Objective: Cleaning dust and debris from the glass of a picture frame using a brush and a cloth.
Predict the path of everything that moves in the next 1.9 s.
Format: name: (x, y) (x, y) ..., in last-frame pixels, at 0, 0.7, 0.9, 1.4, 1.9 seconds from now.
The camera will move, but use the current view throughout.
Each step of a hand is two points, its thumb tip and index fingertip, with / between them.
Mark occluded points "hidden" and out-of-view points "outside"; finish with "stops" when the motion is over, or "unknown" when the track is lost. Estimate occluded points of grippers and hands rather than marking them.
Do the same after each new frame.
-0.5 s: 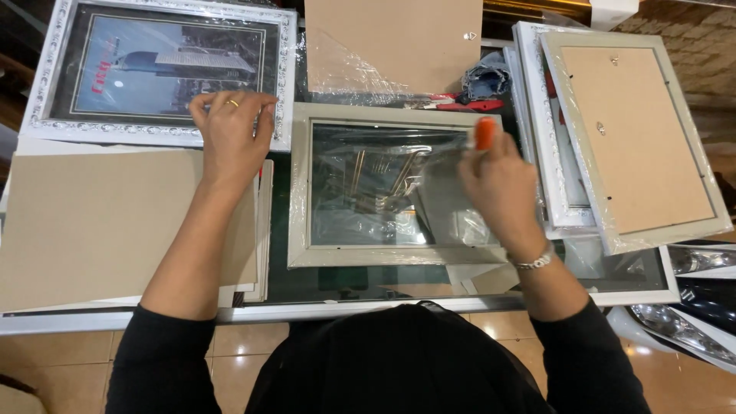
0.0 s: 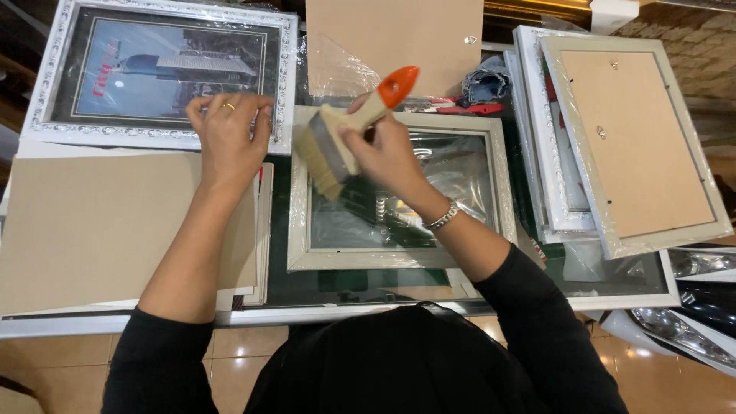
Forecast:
wide paintbrush with orange-tipped handle: (348, 127) (375, 121) (309, 110) (349, 125) (375, 132)
left hand: (264, 109)/(272, 105) (270, 114)/(276, 105) (265, 113)/(271, 102) (260, 109)/(269, 105) (303, 156)/(308, 138)
right hand: (342, 132)/(350, 109) (375, 118)/(378, 91) (298, 114)/(309, 94) (342, 130)/(339, 115) (378, 138)/(370, 122)

